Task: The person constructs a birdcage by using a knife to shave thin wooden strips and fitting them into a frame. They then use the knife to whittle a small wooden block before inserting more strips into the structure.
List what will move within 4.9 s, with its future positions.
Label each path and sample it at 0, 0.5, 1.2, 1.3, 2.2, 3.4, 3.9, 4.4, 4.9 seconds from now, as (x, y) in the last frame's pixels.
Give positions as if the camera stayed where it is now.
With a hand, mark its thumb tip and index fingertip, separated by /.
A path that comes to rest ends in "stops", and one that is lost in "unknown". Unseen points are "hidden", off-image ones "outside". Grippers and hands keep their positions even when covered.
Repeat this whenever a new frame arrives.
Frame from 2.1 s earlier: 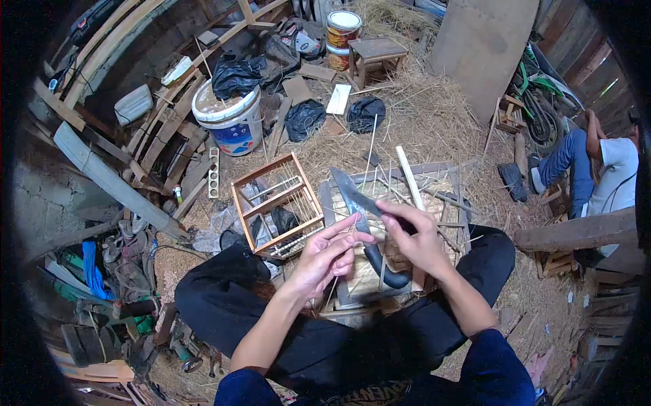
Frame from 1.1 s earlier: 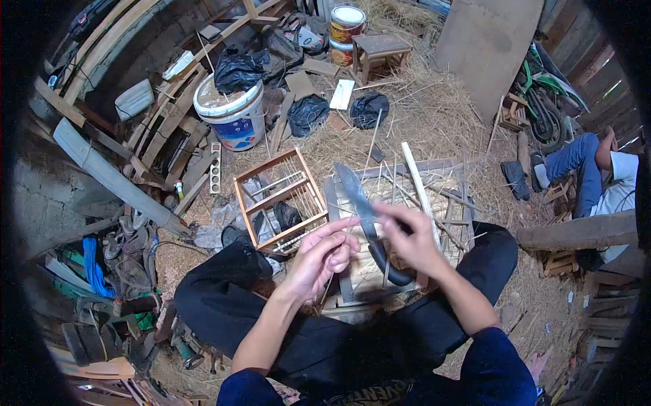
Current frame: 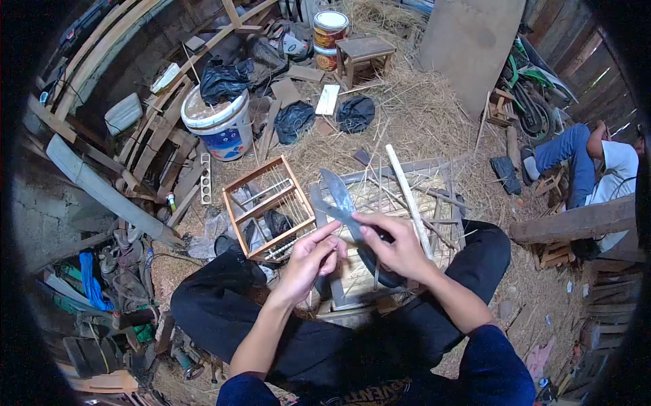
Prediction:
small knife with dark handle: (351, 220) (403, 172) (359, 224) (350, 222) (354, 223) (366, 212) (348, 240) (346, 238) (396, 185)
thin wooden strip: (323, 262) (324, 265) (327, 227) (322, 231) (326, 277) (325, 281) (323, 280) (319, 280) (325, 277)
left hand: (333, 236)/(342, 221) (340, 241)/(351, 231) (296, 225)/(295, 215) (293, 218)/(287, 206) (341, 238)/(349, 222) (338, 240)/(346, 231) (340, 243)/(346, 233) (336, 244)/(343, 234) (345, 246)/(351, 234)
right hand: (366, 232)/(357, 216) (410, 183)/(406, 170) (361, 230)/(362, 235) (352, 232)/(354, 244) (365, 231)/(358, 214) (375, 223)/(372, 204) (363, 245)/(357, 228) (362, 244)/(357, 227) (403, 198)/(404, 182)

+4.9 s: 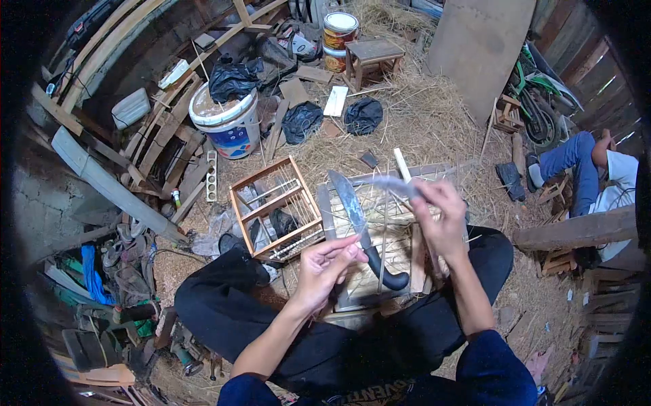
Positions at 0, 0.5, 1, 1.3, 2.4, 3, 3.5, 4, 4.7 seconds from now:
small knife with dark handle: (405, 189) (379, 215) (395, 216) (394, 217) (392, 218) (369, 241) (382, 228) (366, 244) (370, 237)
thin wooden strip: (333, 278) (335, 271) (344, 271) (349, 270) (351, 265) (343, 277) (341, 282) (331, 286) (339, 285)
left hand: (353, 248)/(359, 236) (351, 246)/(357, 229) (360, 253)/(365, 237) (367, 255)/(373, 234) (368, 247)/(376, 234) (359, 250)/(370, 243) (360, 250)/(372, 243) (356, 251)/(364, 235) (357, 246)/(367, 238)
right hand: (411, 202)/(413, 187) (388, 222)/(390, 206) (396, 224)/(397, 208) (400, 223)/(400, 198) (399, 229)/(400, 211) (383, 247)/(381, 230) (391, 239)/(394, 223) (379, 250)/(380, 233) (383, 242)/(385, 227)

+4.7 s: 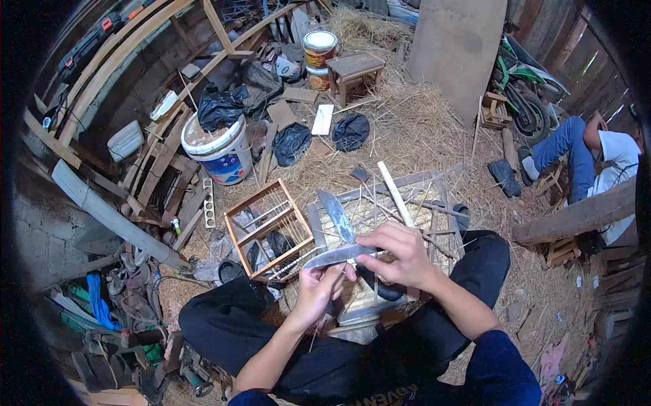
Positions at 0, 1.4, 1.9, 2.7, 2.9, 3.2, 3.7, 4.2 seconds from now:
small knife with dark handle: (351, 252) (350, 259) (392, 203) (439, 195) (461, 185) (372, 232) (355, 243) (361, 248)
thin wooden strip: (327, 299) (324, 304) (334, 287) (333, 279) (322, 258) (339, 244) (335, 248) (327, 228)
left hand: (340, 262)/(351, 253) (341, 263)/(350, 244) (351, 263)/(360, 250) (353, 262)/(356, 263) (327, 253)/(326, 245) (321, 255)/(324, 245) (320, 249)/(323, 238) (338, 252)/(338, 239)
right hand: (364, 255)/(365, 241) (360, 262)/(365, 247) (374, 234)/(377, 217) (421, 193)/(421, 196) (448, 177)/(444, 178) (365, 244)/(364, 239) (341, 262)/(342, 262) (343, 263)/(332, 255)

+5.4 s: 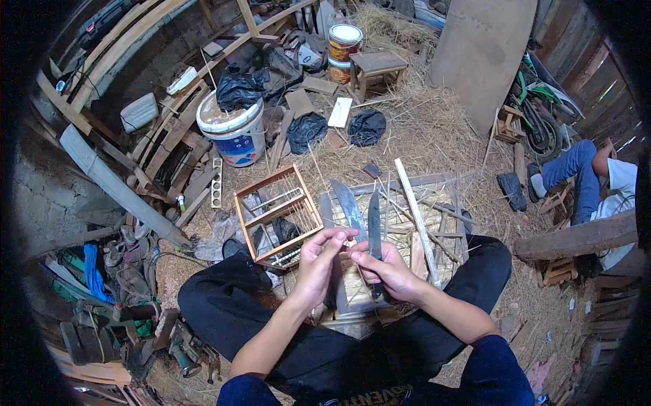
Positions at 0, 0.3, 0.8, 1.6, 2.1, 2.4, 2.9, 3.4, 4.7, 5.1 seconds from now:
small knife with dark handle: (374, 242) (379, 237) (383, 224) (369, 249) (375, 242) (373, 248) (401, 223) (394, 229) (374, 250) (417, 204)
thin wooden strip: (339, 213) (350, 220) (333, 211) (345, 269) (343, 273) (346, 272) (355, 262) (350, 258) (348, 266) (353, 260)
left hand: (340, 237)/(350, 233) (350, 240)/(358, 240) (333, 233)/(339, 229) (357, 262)/(364, 235) (352, 262)/(358, 233) (358, 265)/(363, 239) (359, 266)/(365, 242) (354, 259)/(364, 246) (358, 265)/(364, 240) (357, 264)/(362, 244)
right hand: (357, 254)/(352, 255) (361, 248)/(356, 254) (373, 235)/(367, 232) (367, 259)/(373, 237) (372, 252)/(383, 234) (372, 255)/(385, 238) (396, 232)/(404, 222) (390, 237)/(402, 222) (384, 241)/(393, 236) (412, 210)/(417, 206)

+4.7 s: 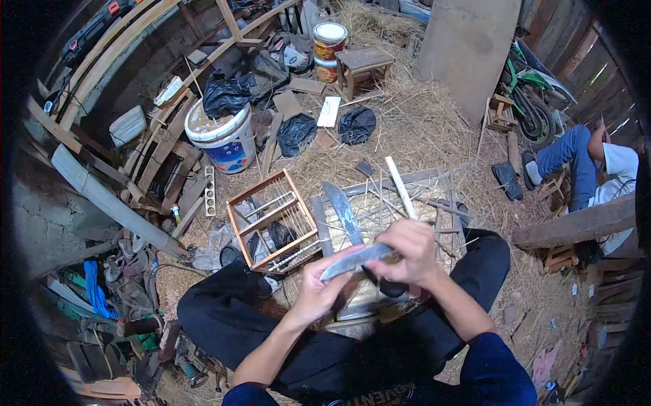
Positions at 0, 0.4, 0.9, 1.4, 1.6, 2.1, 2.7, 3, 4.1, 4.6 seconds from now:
small knife with dark handle: (366, 255) (408, 204) (379, 226) (360, 248) (368, 237) (379, 229) (371, 243) (379, 230) (373, 247) (372, 236)
thin wooden strip: (342, 272) (346, 266) (343, 250) (346, 261) (346, 256) (348, 254) (349, 262) (352, 260) (352, 268) (353, 254)
left hand: (351, 271)/(356, 245) (350, 270)/(355, 248) (340, 253)/(348, 242) (345, 258)/(349, 246) (344, 259)/(346, 248) (348, 263)/(351, 251) (344, 264)/(347, 243) (353, 267)/(358, 250) (353, 266)/(357, 249) (349, 258)/(355, 260)
right hand: (376, 245)/(386, 239) (404, 211)/(409, 207) (376, 234)/(389, 220) (362, 255)/(374, 238) (367, 247)/(380, 231) (376, 237)/(390, 221) (367, 252)/(383, 234) (373, 240)/(389, 226) (374, 250)/(388, 236) (373, 243)/(385, 228)

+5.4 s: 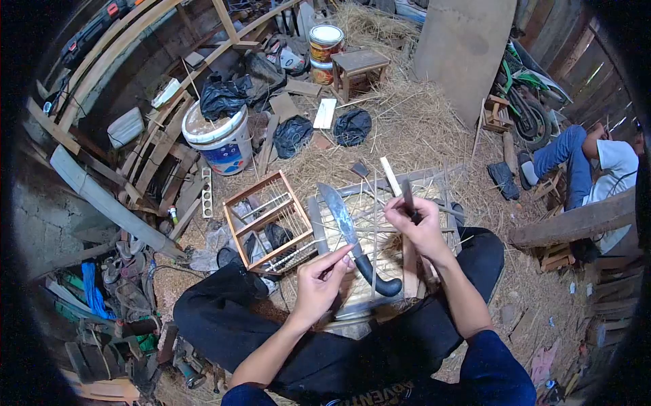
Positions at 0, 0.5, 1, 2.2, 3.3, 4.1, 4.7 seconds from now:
small knife with dark handle: (409, 201) (404, 213) (358, 236) (400, 203) (353, 260) (354, 265) (408, 196)
thin wooden strip: (361, 245) (363, 245) (348, 250) (356, 273) (344, 274) (341, 277) (349, 257)
left hand: (347, 261)/(351, 246) (357, 254)/(359, 242) (349, 250)/(353, 237) (359, 277)/(367, 260) (353, 267)/(354, 248) (353, 268)/(359, 248) (347, 263)/(352, 243)
right hand: (386, 216)/(384, 213) (378, 227)/(376, 224) (357, 250)/(365, 230) (394, 212)/(408, 203) (353, 271)/(366, 248) (356, 274)/(373, 249) (404, 205)/(417, 199)

